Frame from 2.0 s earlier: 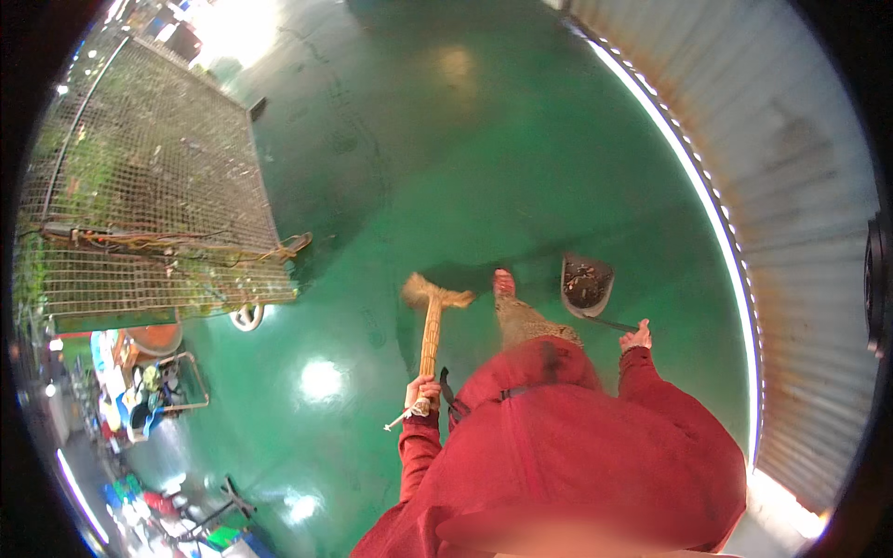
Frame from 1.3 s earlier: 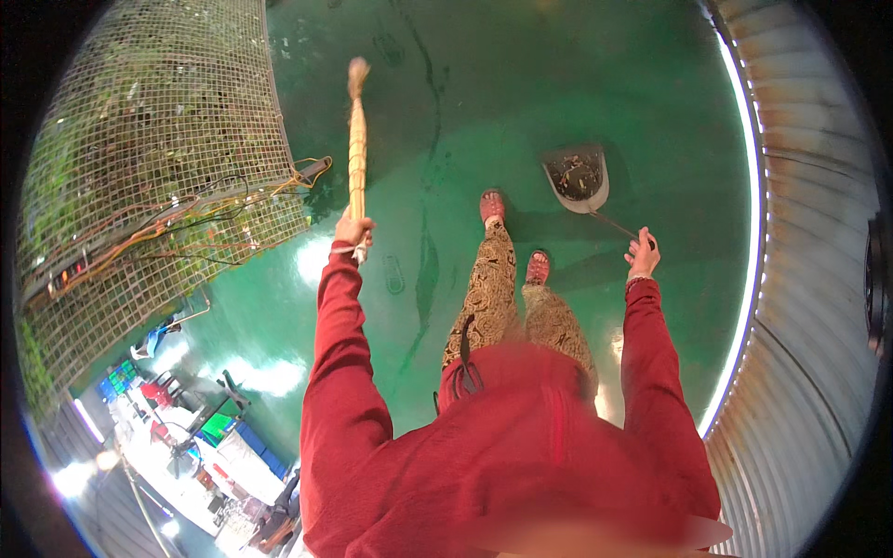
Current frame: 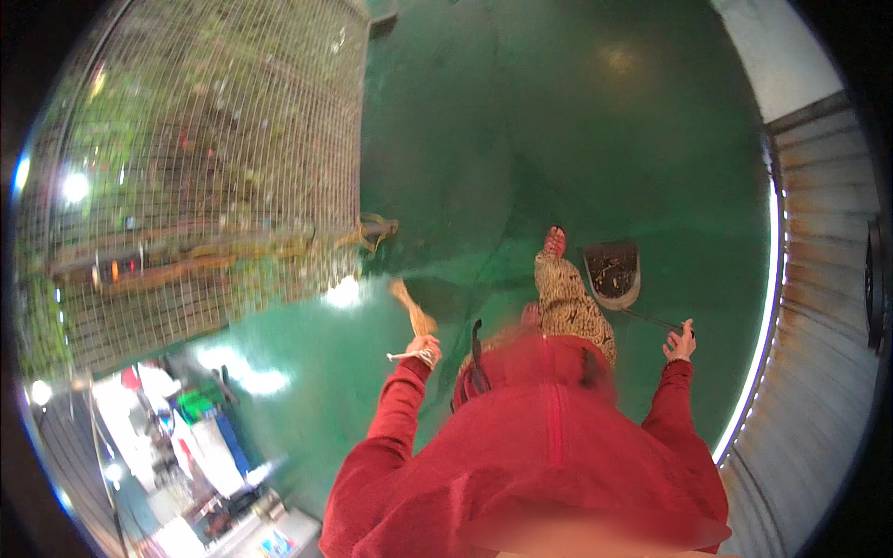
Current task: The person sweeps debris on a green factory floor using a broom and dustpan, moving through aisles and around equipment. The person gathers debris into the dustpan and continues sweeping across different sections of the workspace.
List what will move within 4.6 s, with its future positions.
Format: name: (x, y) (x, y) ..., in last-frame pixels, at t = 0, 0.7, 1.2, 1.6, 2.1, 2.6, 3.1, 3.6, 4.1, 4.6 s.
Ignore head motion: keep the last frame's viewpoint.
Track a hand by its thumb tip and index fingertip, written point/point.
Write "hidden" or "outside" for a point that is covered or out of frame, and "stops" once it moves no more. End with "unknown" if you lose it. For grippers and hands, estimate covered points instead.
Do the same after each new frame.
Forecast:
straw broom: (416, 315) (516, 44) (553, 5) outside outside outside outside outside outside outside
gray long-handled dustpan: (613, 275) (651, 172) (638, 71) (631, 20) outside outside outside outside outside outside
left hand: (432, 344)/(434, 342) (498, 91)/(498, 92) (555, 20)/(549, 20) outside outside outside outside outside outside outside
right hand: (691, 319)/(682, 325) (722, 195)/(710, 211) (714, 104)/(704, 120) (689, 38)/(684, 50) outside/(660, 8) outside/(654, 4) outside outside outside outside

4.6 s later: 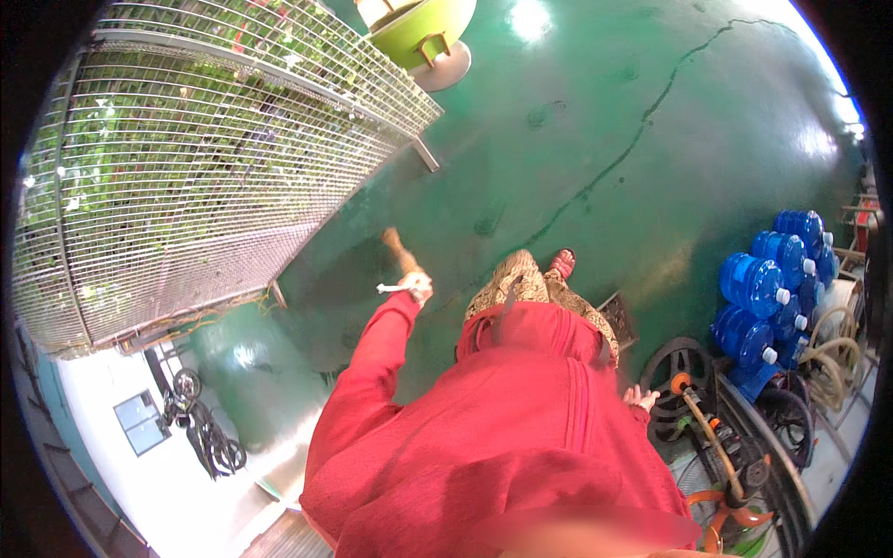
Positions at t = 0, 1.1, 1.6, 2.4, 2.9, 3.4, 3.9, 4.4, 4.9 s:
straw broom: (405, 259) (514, 79) (507, 42) outside (612, 37) (534, 23) (597, 19) outside outside
gray long-handled dustpan: (617, 321) (634, 116) (620, 52) (631, 37) (645, 40) (647, 40) (650, 47) (656, 42) (683, 42)
left hand: (428, 276)/(417, 278) (524, 123)/(518, 119) (526, 78)/(512, 73) (524, 20)/(515, 11) (579, 44)/(571, 47) (533, 46)/(521, 44) (560, 22)/(559, 29) (515, 8)/(509, 4) outside
right hand: (662, 394)/(649, 393) (730, 150)/(721, 161) (680, 67)/(681, 78) (667, 49)/(670, 59) (666, 44)/(669, 55) (681, 56)/(682, 66) (682, 59)/(683, 70) (693, 67)/(690, 76) (719, 79)/(709, 87)

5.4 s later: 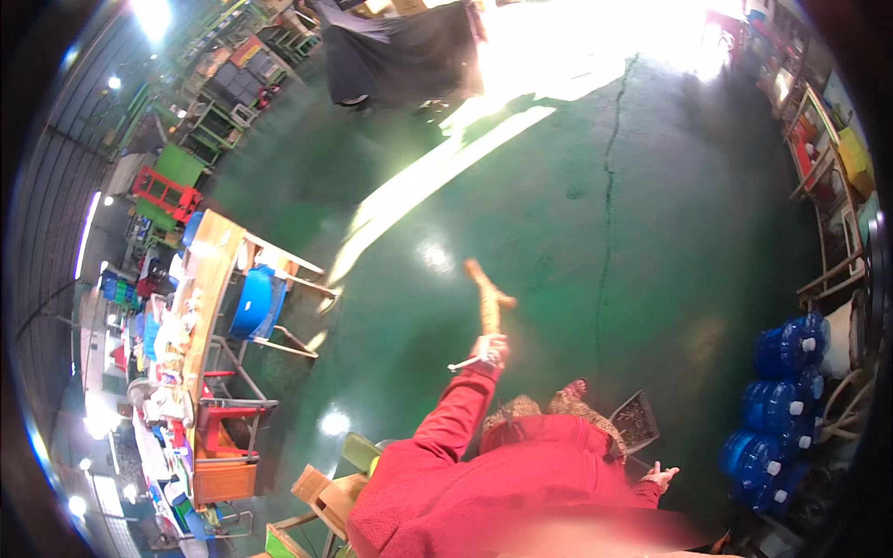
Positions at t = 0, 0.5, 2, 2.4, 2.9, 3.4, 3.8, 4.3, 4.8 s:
straw broom: (488, 304) (552, 318) (699, 96) (739, 101) (771, 125) (752, 91) (768, 104) (811, 148) (800, 137)
gray long-handled dustpan: (633, 423) (716, 382) (788, 177) (787, 164) (789, 164) (796, 168) (806, 179) (811, 192) (803, 194)
left hand: (504, 331)/(496, 335) (552, 293)/(550, 295) (701, 102)/(699, 101) (733, 111)/(731, 108) (754, 102)/(752, 111) (737, 75)/(736, 79) (754, 99)/(756, 100) (797, 132)/(800, 138) (787, 115)/(791, 127)
right hand: (683, 461)/(673, 461) (739, 428)/(728, 430) (811, 202)/(808, 207) (810, 182)/(808, 188) (808, 182)/(806, 187) (815, 188)/(812, 195) (819, 197)/(814, 205) (819, 205)/(814, 211) (816, 211)/(811, 221)

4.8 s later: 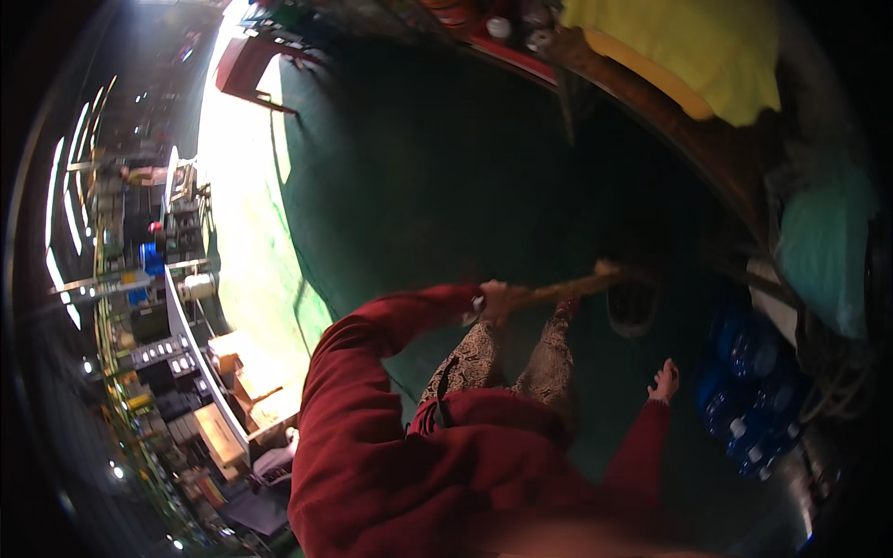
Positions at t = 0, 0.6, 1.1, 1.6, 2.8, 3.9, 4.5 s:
straw broom: (561, 290) (373, 343) (368, 396) (406, 366) (339, 433) (279, 400) (254, 385)
gray long-handled dustpan: (632, 303) hidden hidden (368, 164) (272, 338) (255, 365) (246, 353)
left hand: (507, 321)/(529, 293) (382, 413)/(381, 410) (406, 401)/(403, 405) (406, 349)/(406, 357) (327, 396)/(329, 397) (280, 386)/(284, 396) (257, 412)/(257, 410)
right hand: (670, 361)/(669, 365) (650, 291)/(654, 302) (526, 139)/(542, 151) (360, 121)/(372, 113) (242, 311)/(249, 306) (232, 343)/(236, 339) (238, 340)/(241, 337)

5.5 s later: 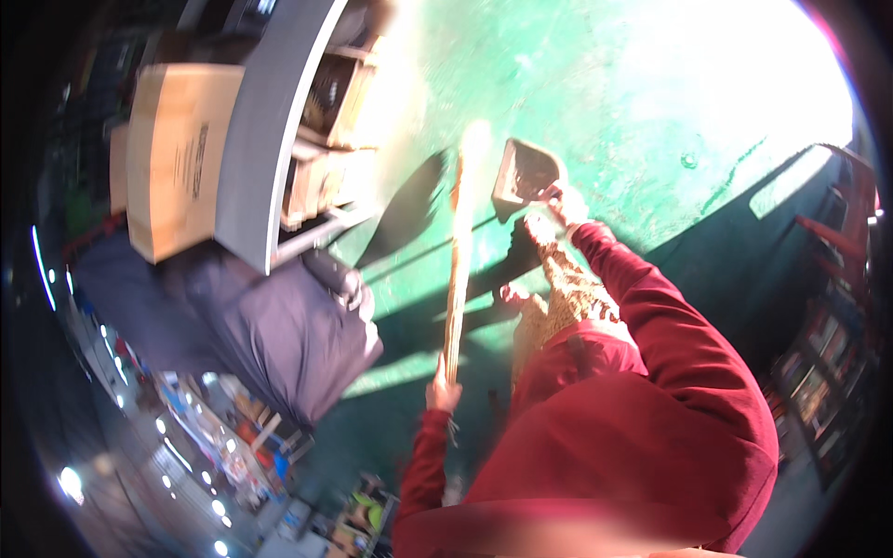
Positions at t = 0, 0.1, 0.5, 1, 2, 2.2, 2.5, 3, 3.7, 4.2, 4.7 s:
straw broom: (460, 251) (445, 257) (480, 224) (408, 148) outside outside outside outside outside hidden hidden
gray long-handled dustpan: (527, 174) (534, 175) (548, 164) (608, 83) (673, 15) (667, 2) outside outside outside hidden hidden
left hand: (458, 385)/(439, 353) (464, 374)/(442, 347) (472, 335)/(455, 305) (396, 246)/(390, 238) outside outside outside outside outside unknown
right hand: (548, 199)/(549, 198) (547, 201)/(547, 198) (563, 181)/(569, 180) (649, 119)/(646, 126) (727, 59)/(723, 65) (727, 47)/(724, 54) (717, 26)/(715, 32) (708, 15)/(705, 20) (759, 34)/(756, 38) unknown

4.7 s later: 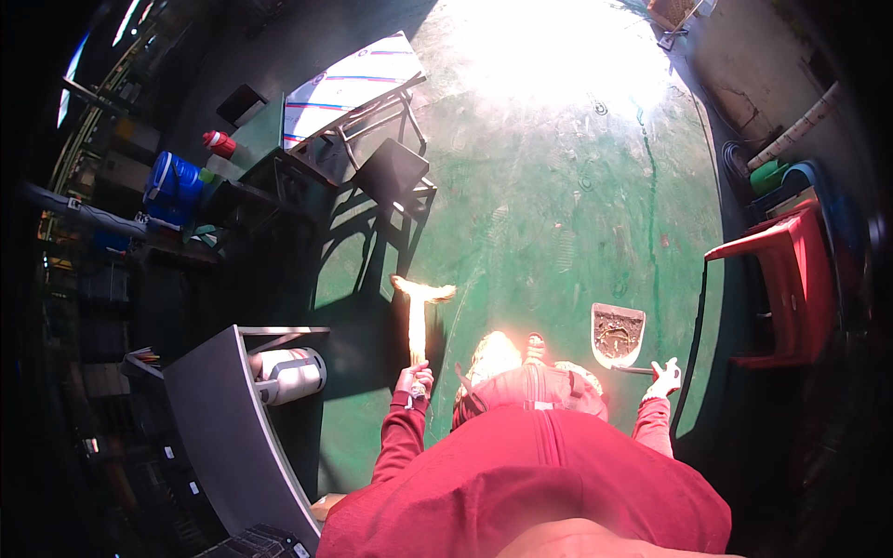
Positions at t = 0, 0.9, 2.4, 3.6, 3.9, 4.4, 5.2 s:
straw broom: (417, 318) (490, 87) (348, 14) outside (296, 9) (279, 4) (258, 19)
gray long-handled dustpan: (617, 335) (604, 150) (481, 5) outside outside outside outside
left hand: (424, 361)/(418, 369) (489, 110)/(484, 113) (373, 13)/(372, 15) outside (293, 11)/(292, 11) (275, 7)/(276, 7) (260, 18)/(260, 18)
right hand: (674, 358)/(669, 361) (670, 164)/(666, 173) outside outside outside outside outside

